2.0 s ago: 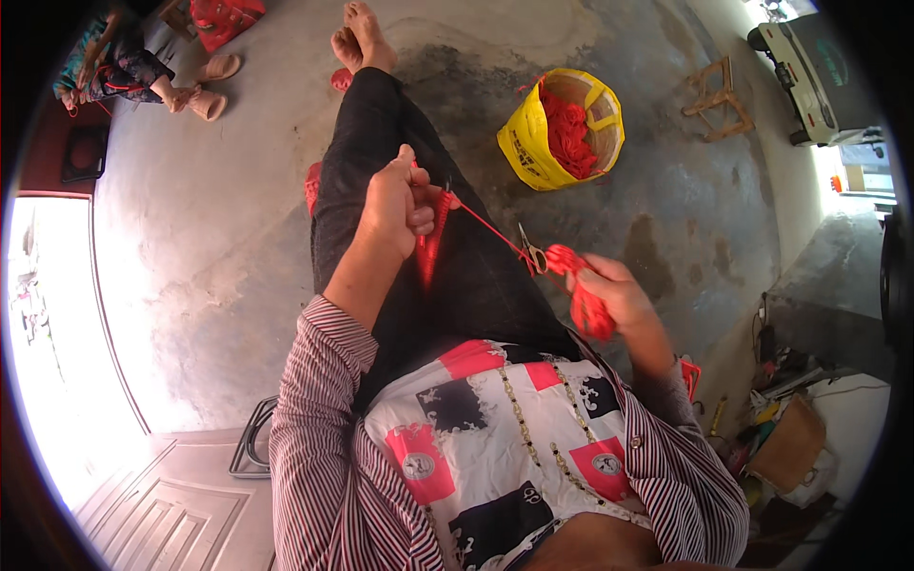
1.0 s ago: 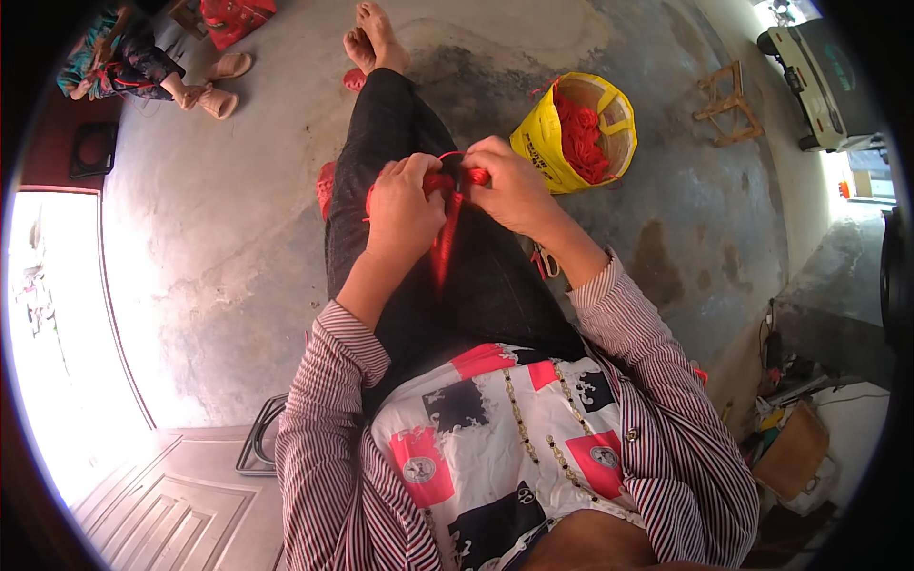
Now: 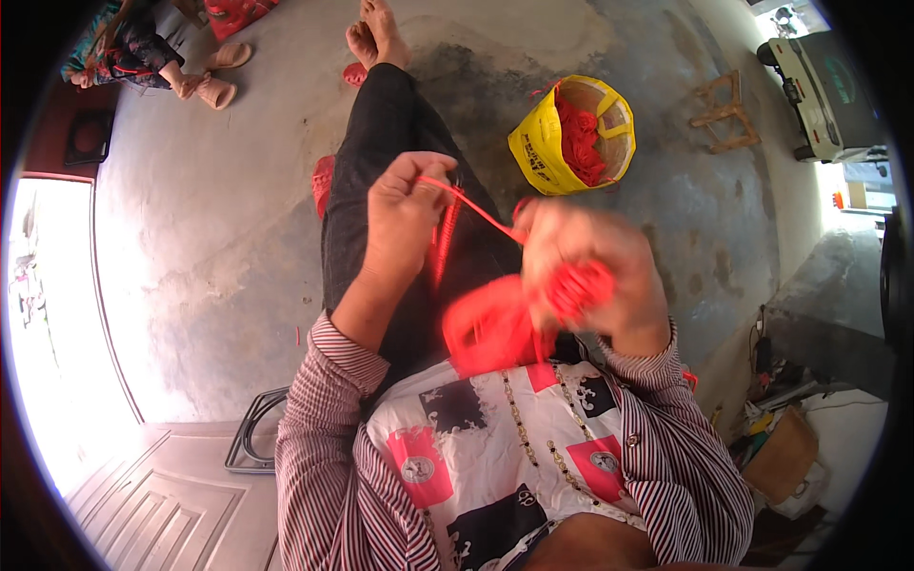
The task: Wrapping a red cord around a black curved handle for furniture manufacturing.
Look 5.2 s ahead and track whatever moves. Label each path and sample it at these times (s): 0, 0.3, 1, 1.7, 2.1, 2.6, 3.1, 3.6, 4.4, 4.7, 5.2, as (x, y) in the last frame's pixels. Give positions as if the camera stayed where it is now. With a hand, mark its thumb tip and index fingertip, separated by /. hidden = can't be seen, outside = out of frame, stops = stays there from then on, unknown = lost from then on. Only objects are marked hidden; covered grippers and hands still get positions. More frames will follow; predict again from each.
red cord bundle: (526, 314) (471, 207) (596, 247) (496, 226) (398, 176) (492, 152) (519, 364) (521, 199) (630, 171) (612, 273) (580, 220)
black curved handle partly wrapped in red: (447, 214) (447, 214) (455, 214) (441, 189) (441, 189) (445, 209) (455, 205) (441, 208) (456, 209) (454, 176) (444, 181)
left hand: (441, 166)/(448, 159) (433, 166)/(440, 175) (435, 153)/(448, 187) (484, 230)/(482, 217) (387, 172)/(401, 167) (449, 202)/(443, 187) (470, 208)/(459, 199) (431, 162)/(439, 167) (436, 160)/(467, 194) (467, 174)/(479, 218) (437, 167)/(452, 183)
right hand: (530, 324)/(532, 278) (467, 196)/(462, 171) (607, 212)/(582, 193) (521, 203)/(485, 219) (491, 173)/(479, 164) (517, 153)/(513, 144) (525, 378)/(514, 342) (526, 209)/(515, 189) (641, 143)/(619, 152) (619, 245)/(599, 252) (605, 191)/(582, 197)

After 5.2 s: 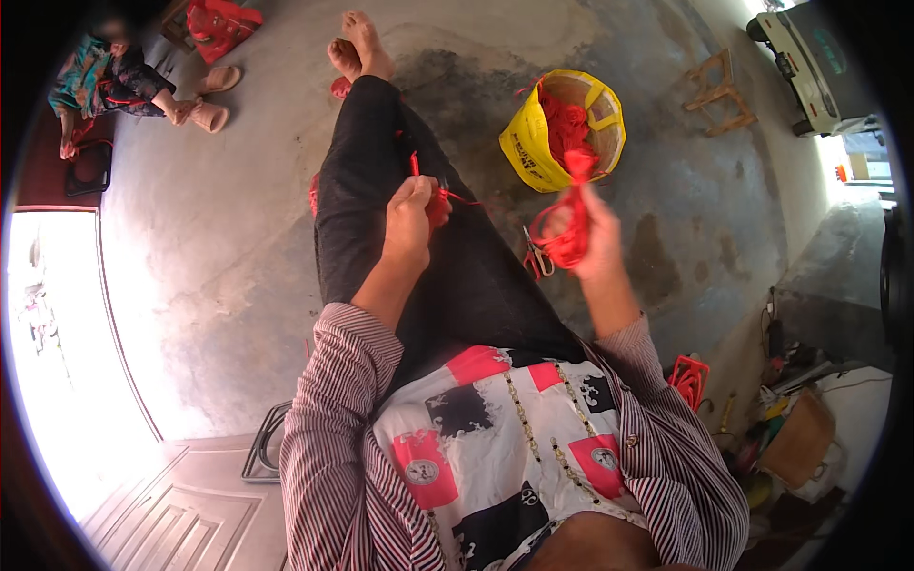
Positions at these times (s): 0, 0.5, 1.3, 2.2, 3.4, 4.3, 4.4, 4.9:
red cord bundle: (573, 217) (436, 213) (613, 180) (475, 256) (607, 152) (466, 226) (430, 208) (370, 187)
black curved handle partly wrapped in red: (433, 188) (432, 175) (428, 186) (436, 186) (430, 189) (418, 171) stops
left hand: (425, 175)/(442, 189) (423, 196)/(428, 174) (451, 213)/(449, 206) (455, 211)/(444, 192) (420, 168)/(427, 191) (462, 215)/(462, 190) (425, 191)/(427, 162) (409, 195)/(412, 183)
right hand: (596, 186)/(573, 193) (484, 188)/(457, 203) (646, 170)/(639, 163) (467, 273)/(459, 262) (629, 129)/(610, 122) (497, 212)/(472, 237) (497, 191)/(474, 209) (443, 201)/(441, 178)

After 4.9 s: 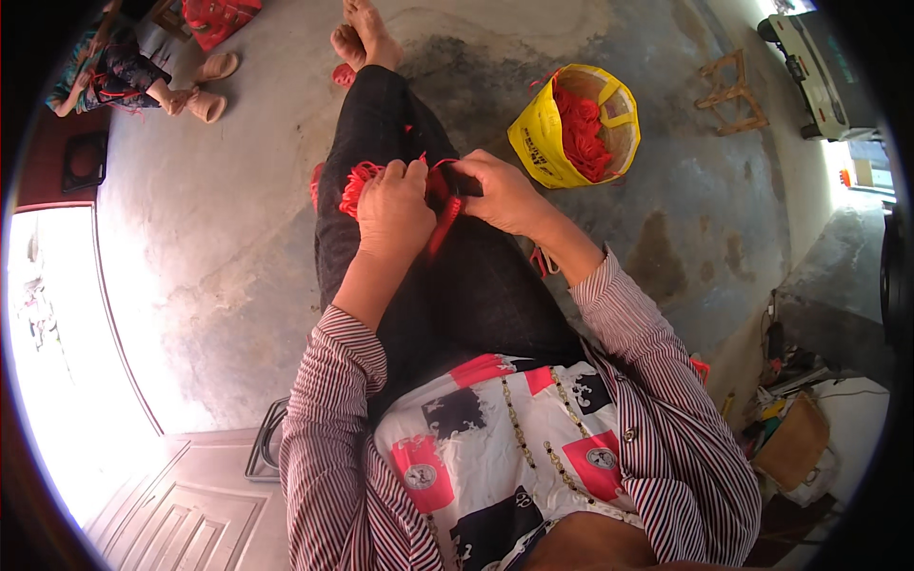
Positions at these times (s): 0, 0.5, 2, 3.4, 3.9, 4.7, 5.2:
red cord bundle: (374, 186) (542, 181) (478, 148) (443, 269) (435, 267) (446, 264) (445, 261)
black curved handle partly wrapped in red: (446, 200) (437, 184) (449, 212) (400, 226) stops
left hand: (416, 194)/(419, 181) (463, 212)/(449, 203) (416, 153)/(425, 174) (354, 220)/(338, 207) (172, 547)/(154, 528) (342, 369)/(344, 371) (381, 556)/outside
right hand: (451, 201)/(449, 176) (600, 158)/(578, 151) (499, 143)/(490, 132) (431, 246)/(424, 251) (445, 233)/(435, 248) (444, 234)/(429, 238) (444, 224)/(431, 239)

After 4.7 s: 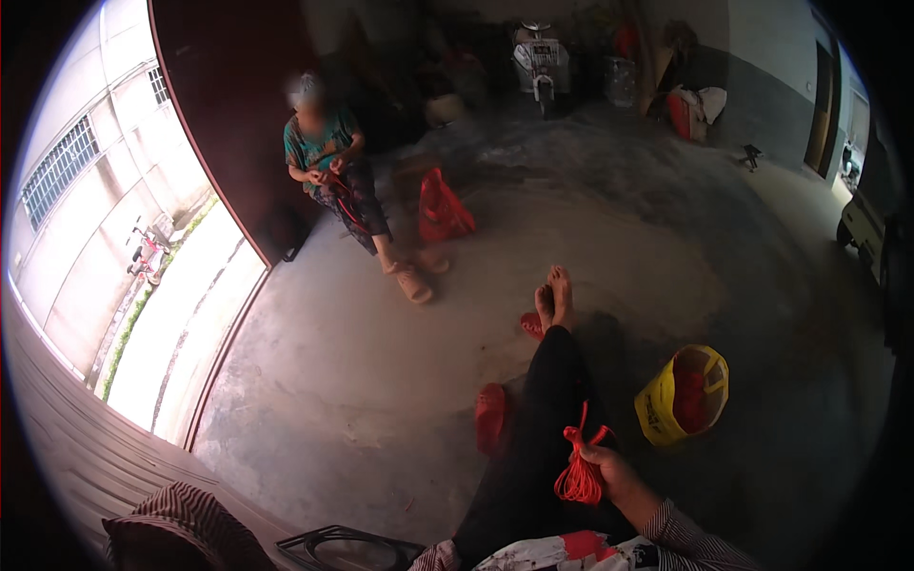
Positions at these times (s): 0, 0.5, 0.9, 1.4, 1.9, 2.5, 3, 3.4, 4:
red cord bundle: (578, 468) (580, 465) (575, 460) (585, 462) (587, 463) (599, 461) (594, 442) (598, 407) (565, 406)
left hand: (428, 529)/(432, 530) outside unknown
right hand: (585, 447)/(572, 449) (588, 440)/(575, 449) (584, 434)/(569, 446) (594, 440)/(579, 444) (596, 438)/(582, 440) (612, 439)/(594, 433) (612, 438)/(592, 425) (644, 417)/(634, 419) (605, 423)/(600, 408)

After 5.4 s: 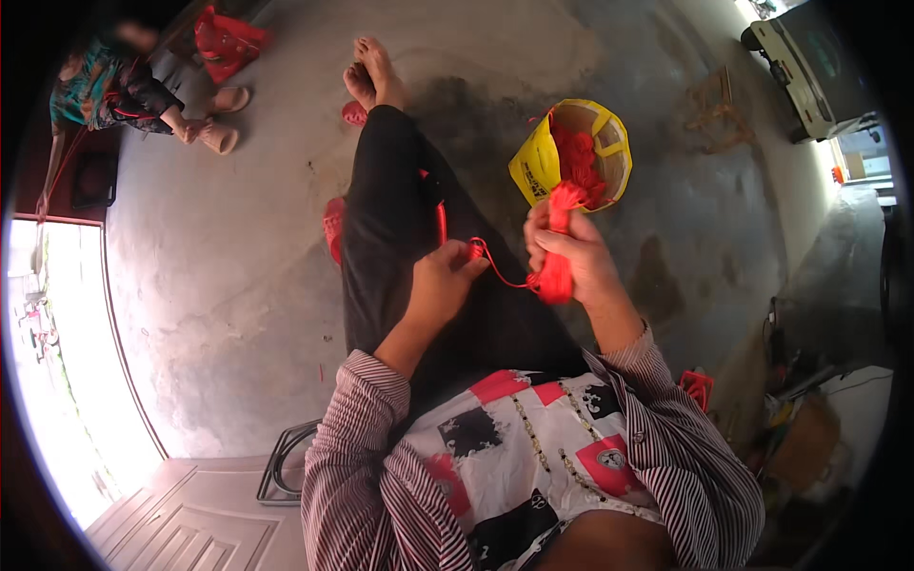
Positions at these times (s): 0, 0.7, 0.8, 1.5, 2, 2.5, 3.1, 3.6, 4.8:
red cord bundle: (558, 243) (556, 267) (621, 242) (467, 247) (526, 214) (507, 231) (595, 255) (460, 245) (611, 357)
black curved handle partly wrapped in red: (454, 228) (450, 232) (449, 228) (449, 228) (456, 240) (454, 244) (450, 234) (449, 236) (468, 241)
left hand: (480, 262)/(471, 258) (489, 265)/(459, 231) (501, 277)/(497, 230) (438, 225)/(446, 247) (448, 212)/(439, 231) (450, 223)/(446, 226) (448, 241)/(458, 234) (466, 251)/(462, 224) (486, 296)/(482, 285)
right hand: (542, 229)/(534, 218) (539, 280)/(530, 269) (614, 231)/(599, 220) (471, 256)/(463, 230) (552, 192)/(528, 182) (491, 228)/(480, 225) (584, 239)/(585, 245) (509, 253)/(479, 264) (630, 357)/(612, 332)

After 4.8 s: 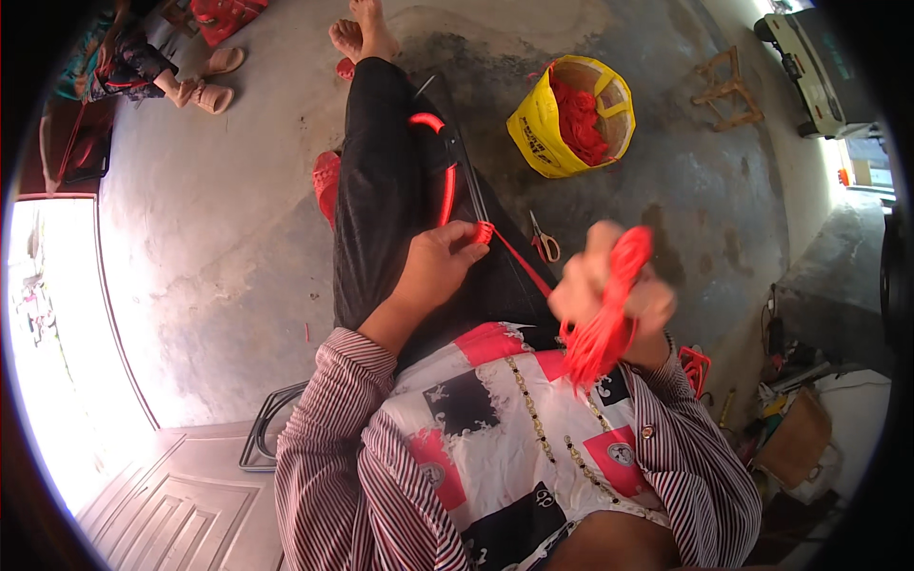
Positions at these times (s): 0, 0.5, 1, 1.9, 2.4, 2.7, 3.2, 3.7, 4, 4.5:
red cord bundle: (611, 307) (729, 371) (474, 227) (508, 230) (548, 259) (543, 250) (402, 212) (527, 200) (607, 366) (517, 236)
black curved handle partly wrapped in red: (463, 193) (446, 181) (446, 189) (452, 189) (454, 190) (453, 187) (453, 187) (454, 191) (457, 191) (448, 188)
left hand: (478, 250)/(475, 239) (483, 225)/(478, 187) (423, 187)/(425, 202) (450, 229)/(467, 216) (455, 215)/(469, 212) (495, 245)/(492, 217) (410, 216)/(426, 198) (481, 248)/(469, 239) (482, 242)/(468, 238) (437, 199)/(441, 198)
right hand: (633, 307)/(612, 280) (764, 354)/(749, 354) (474, 223)/(468, 212) (488, 230)/(489, 234) (530, 254)/(531, 255) (553, 215)/(519, 232) (493, 215)/(487, 201) (561, 206)/(562, 185) (625, 415)/(585, 333) (558, 249)/(550, 230)

